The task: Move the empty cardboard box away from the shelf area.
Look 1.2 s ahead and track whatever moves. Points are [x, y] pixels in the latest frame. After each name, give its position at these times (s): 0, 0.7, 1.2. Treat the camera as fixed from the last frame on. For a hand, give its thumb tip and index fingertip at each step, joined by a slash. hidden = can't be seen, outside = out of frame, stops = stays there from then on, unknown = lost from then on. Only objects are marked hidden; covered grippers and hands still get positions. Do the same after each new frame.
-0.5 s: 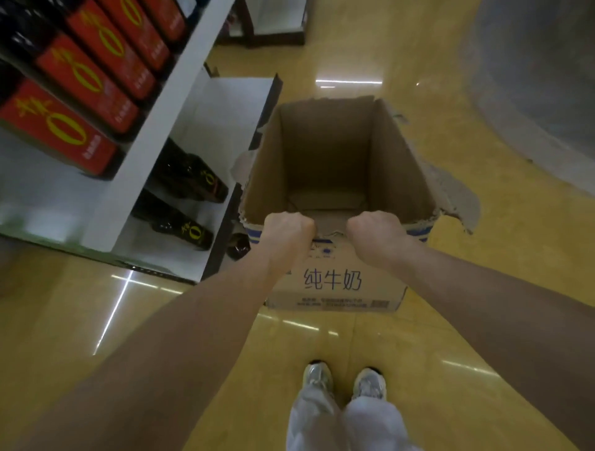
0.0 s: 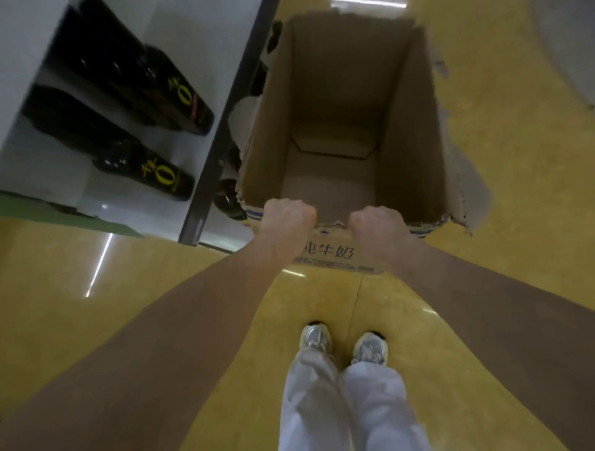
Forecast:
empty cardboard milk box: [344, 144] [324, 179] [314, 170]
left hand: [307, 225]/[307, 226] [273, 267]/[280, 261] [262, 276]/[266, 263]
right hand: [353, 236]/[351, 232] [321, 272]/[321, 280] [320, 281]/[319, 287]

